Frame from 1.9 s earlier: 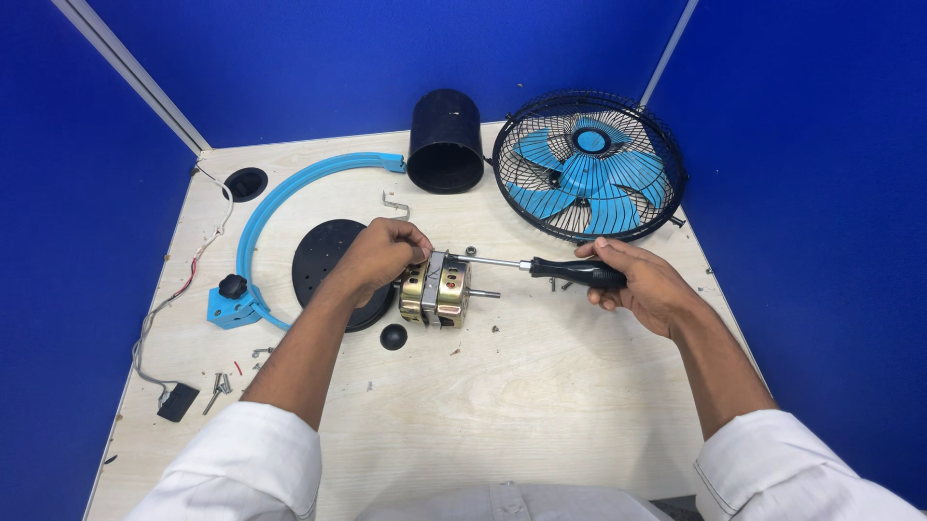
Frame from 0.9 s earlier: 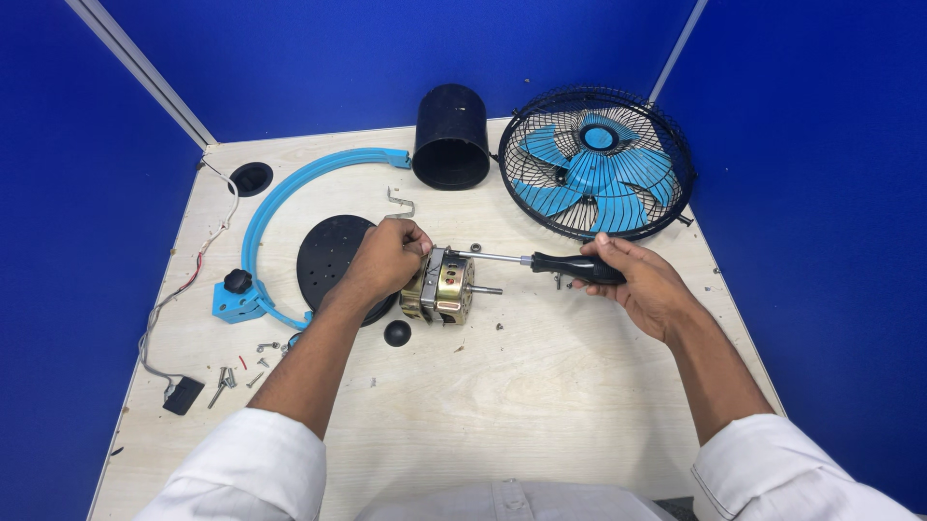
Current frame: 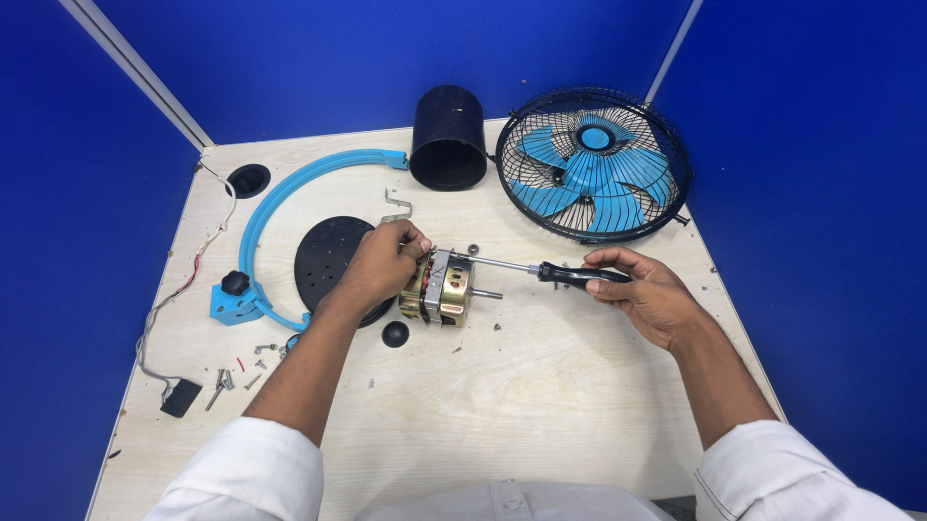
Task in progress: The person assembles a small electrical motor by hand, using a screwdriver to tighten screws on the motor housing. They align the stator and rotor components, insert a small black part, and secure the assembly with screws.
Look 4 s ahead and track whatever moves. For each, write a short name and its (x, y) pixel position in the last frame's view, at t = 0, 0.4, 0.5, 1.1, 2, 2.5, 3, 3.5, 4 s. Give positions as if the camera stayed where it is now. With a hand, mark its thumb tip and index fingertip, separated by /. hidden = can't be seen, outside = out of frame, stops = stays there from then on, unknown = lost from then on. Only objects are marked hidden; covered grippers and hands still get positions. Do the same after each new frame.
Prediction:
black-handled screwdriver: (545, 271) (551, 274) (553, 274) (567, 274) (620, 264) (616, 265) (535, 259) (512, 264) (479, 223)
motor stator with rotor shaft: (433, 287) (435, 286) (437, 282) (437, 282) (437, 282) (437, 282) (448, 257) (432, 261) (438, 271)
brass motor end cover: (455, 289) (455, 290) (458, 286) (458, 286) (458, 286) (458, 286) (465, 267) (454, 274) (462, 280)
brass motor end cover: (411, 292) (412, 292) (419, 283) (419, 283) (419, 283) (419, 283) (422, 278) (424, 273) (426, 268)
small metal screw: (450, 253) (453, 255) (454, 255) (479, 258) (530, 261) (557, 264) hidden hidden hidden
left hand: (424, 244)/(425, 254) (429, 230)/(426, 238) (446, 236)/(443, 240) (471, 256)/(483, 254) (554, 269)/(552, 254) (557, 268)/(553, 255) (488, 284)/(432, 230) (463, 290)/(411, 238) (478, 292)/(427, 238)
right hand: (587, 288)/(586, 265) (595, 291)/(594, 271) (595, 291)/(594, 270) (606, 292)/(605, 270) (655, 285)/(656, 274) (650, 286)/(650, 278) (544, 294)/(561, 283) (515, 307)/(529, 290) (479, 270)/(477, 279)

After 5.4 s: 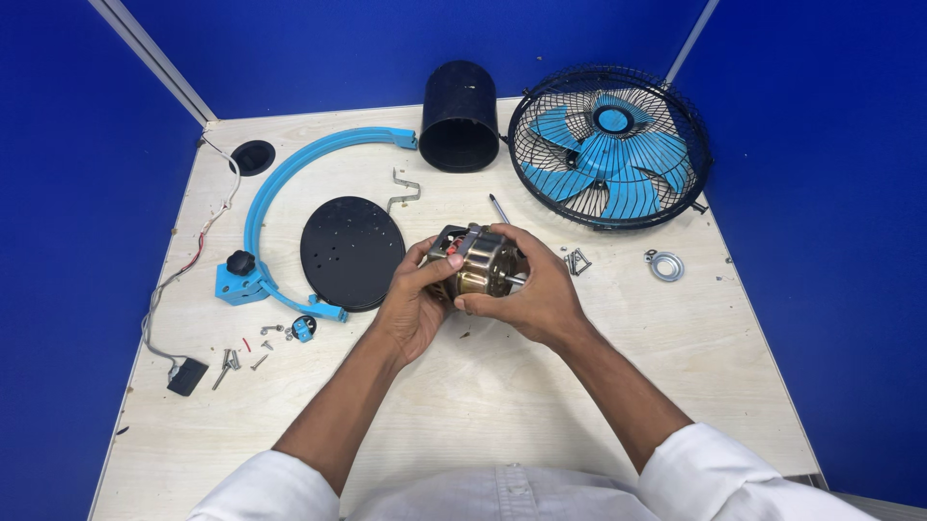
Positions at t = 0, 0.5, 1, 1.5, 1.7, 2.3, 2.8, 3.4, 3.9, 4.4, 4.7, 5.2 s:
motor stator with rotor shaft: (462, 252) (444, 272) (457, 269) (447, 262) (435, 260) (407, 258) (415, 257) (426, 259) (434, 261) (433, 258) (430, 260) (441, 261)
brass motor end cover: (488, 266) (476, 256) (501, 249) (527, 262) (497, 279) (467, 304) stops
brass motor end cover: (440, 255) (433, 279) (438, 277) (434, 294) (425, 293) (400, 292) (406, 289) (416, 290) stops
small dark metal ring: (484, 228) (484, 228) (484, 228) (484, 228) (484, 228) (473, 237) (469, 215) (461, 233) (468, 237) (447, 251) stops
left hand: (456, 259)/(451, 242) (425, 237)/(463, 242) (440, 237)/(463, 247) (418, 236)/(445, 243) (405, 237)/(431, 242) (371, 234)/(402, 236) (378, 232)/(406, 235) (396, 236)/(421, 239) (407, 237)/(423, 239) (412, 232)/(430, 234) (407, 233)/(427, 234) (419, 236)/(440, 236)
right hand: (458, 309)/(491, 231) (446, 293)/(492, 220) (489, 267)/(520, 210) (538, 238)/(522, 248) (493, 270)/(511, 253) (472, 246)/(472, 234) (464, 227)/(465, 206) (457, 247)/(452, 225) (462, 250)/(459, 225) (441, 263)/(438, 230) (446, 271)/(436, 242) (448, 272)/(448, 253)

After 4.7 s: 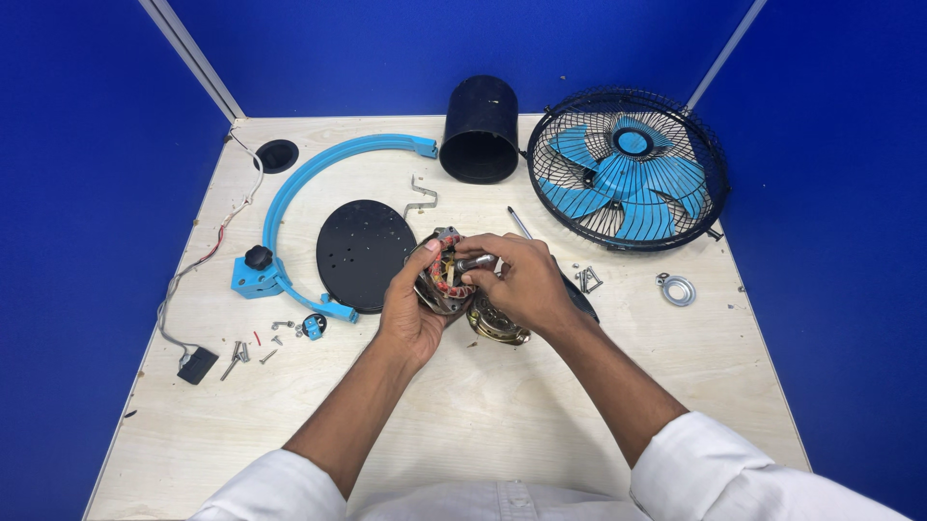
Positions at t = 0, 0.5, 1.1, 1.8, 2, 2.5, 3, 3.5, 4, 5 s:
motor stator with rotor shaft: (449, 269) (460, 270) (457, 269) (443, 260) (449, 265) (469, 270) (489, 281) (507, 279) (509, 280) (473, 262)
brass motor end cover: (497, 323) (497, 323) (497, 323) (502, 305) (501, 300) (510, 317) stops
brass motor end cover: (432, 295) (438, 292) (432, 258) (417, 261) (423, 264) (445, 259) (439, 240) (443, 280) (451, 286) hidden
left hand: (432, 241)/(450, 243) (444, 244)/(462, 246) (445, 244)/(460, 246) (432, 235)/(443, 239) (438, 241)/(445, 242) (458, 252)/(467, 254) (436, 223)/(441, 221) (417, 237)/(443, 264) (434, 263)/(418, 252) (471, 279)/(469, 255)
right hand: (467, 281)/(459, 251) (469, 282)/(469, 264) (468, 280)/(470, 264) (487, 349)/(499, 285) (483, 336)/(501, 271) (469, 286)/(487, 241) (497, 298)/(507, 252) (523, 287)/(520, 245) (527, 289)/(521, 246) (493, 278)/(489, 260)

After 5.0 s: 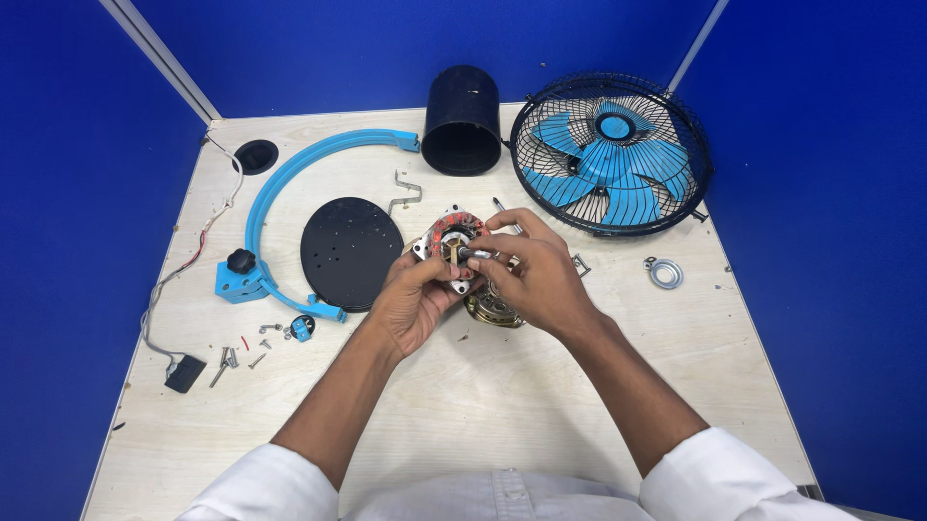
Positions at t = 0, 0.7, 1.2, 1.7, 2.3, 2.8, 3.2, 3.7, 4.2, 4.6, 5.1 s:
small dark metal ring: (463, 253) (468, 247) (467, 251) (471, 246) (478, 250) (474, 255) (466, 241) (469, 241) (488, 257) stops
left hand: (455, 268)/(452, 244) (452, 275)/(468, 247) (451, 277)/(464, 246) (457, 271)/(459, 244) (465, 269)/(457, 234) (462, 274)/(452, 236) (444, 255)/(445, 236) (455, 250)/(451, 235) (483, 270)/(458, 228) (485, 279)/(436, 227) (487, 272)/(457, 227)
right hand: (476, 265)/(472, 247) (477, 254)/(467, 248) (478, 257)/(468, 253) (478, 258)/(476, 245) (487, 261)/(481, 252) (473, 267)/(480, 256) (476, 263)/(478, 242) (470, 262)/(477, 242) (494, 267)/(488, 253) (498, 265)/(487, 252) (503, 256)/(491, 244)

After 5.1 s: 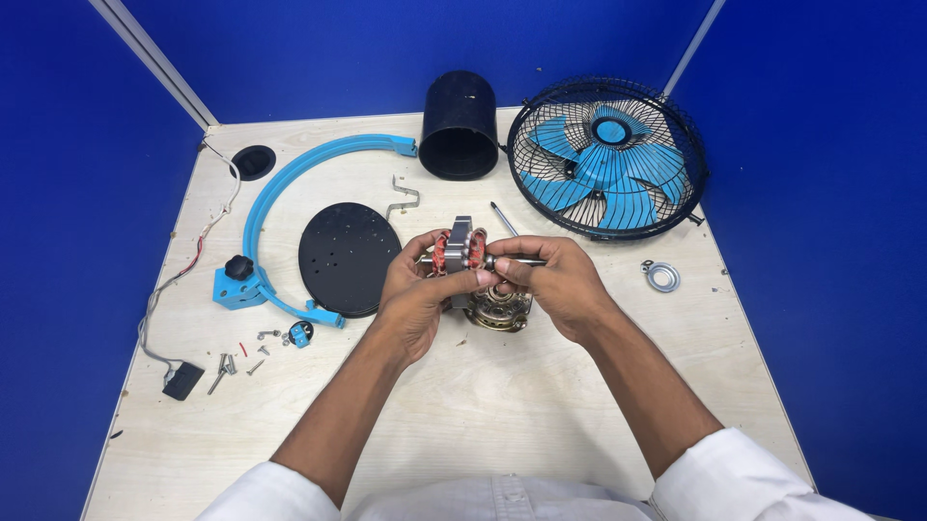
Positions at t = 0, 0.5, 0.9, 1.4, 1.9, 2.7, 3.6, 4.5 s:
motor stator with rotor shaft: (458, 250) (454, 253) (455, 256) (433, 259) (359, 255) (406, 249) (423, 266) (424, 271)
brass motor end cover: (446, 303) (446, 303) (446, 303) (446, 303) (425, 284) (478, 245) (449, 258) (450, 263)
small dark metal ring: (490, 262) (487, 266) (488, 264) (458, 247) hidden hidden hidden hidden
left hand: (483, 280)/(454, 234) (477, 283)/(454, 235) (482, 283)/(458, 239) (450, 254)/(446, 241) (372, 248)/(368, 240) (420, 241)/(420, 231) (405, 234)/(441, 234) (400, 235)/(449, 234)
right hand: (499, 263)/(487, 252) (496, 270)/(486, 260) (499, 266)/(489, 259) (538, 218)/(509, 251) (436, 327)/(454, 247) (490, 222)/(485, 199) (445, 267)/(466, 214) (441, 271)/(463, 221)

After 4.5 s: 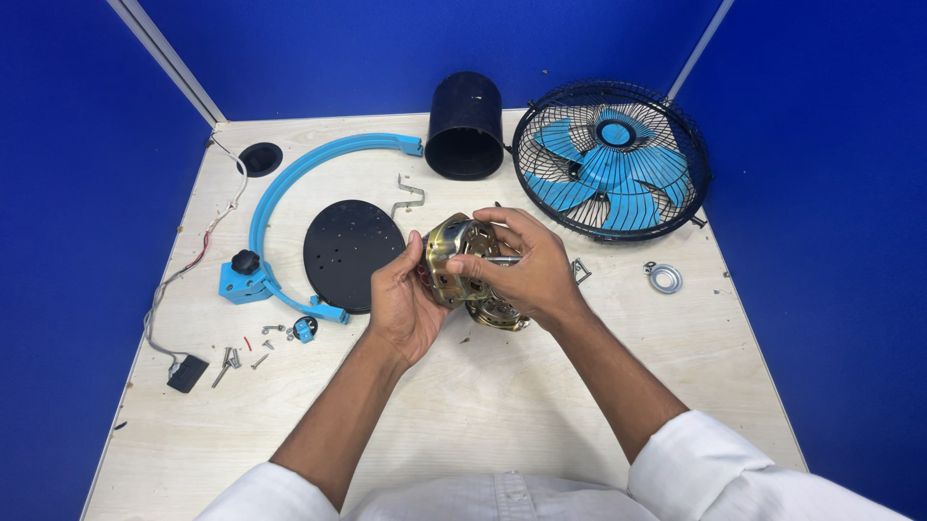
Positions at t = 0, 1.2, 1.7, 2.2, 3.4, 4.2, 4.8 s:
motor stator with rotor shaft: (432, 268) (413, 246) (416, 243) (408, 236) (496, 272) (500, 277) (504, 277)
brass motor end cover: (498, 311) (501, 296) (500, 294) (542, 248) (540, 247) (551, 246) (544, 243)
brass motor end cover: (459, 259) (429, 240) (438, 237) (438, 237) (509, 302) (516, 302) (516, 304)
left hand: (408, 232)/(457, 232) (436, 266)/(437, 230) (443, 271)/(436, 233) (450, 275)/(438, 234) (484, 313)/(501, 251) (486, 315)/(508, 255) (487, 308)/(514, 257)
right hand: (449, 268)/(471, 220) (503, 296)/(525, 257) (496, 334)/(511, 261) (561, 233)/(537, 236) (558, 235)/(520, 239) (518, 254)/(516, 243) (522, 267)/(520, 245)

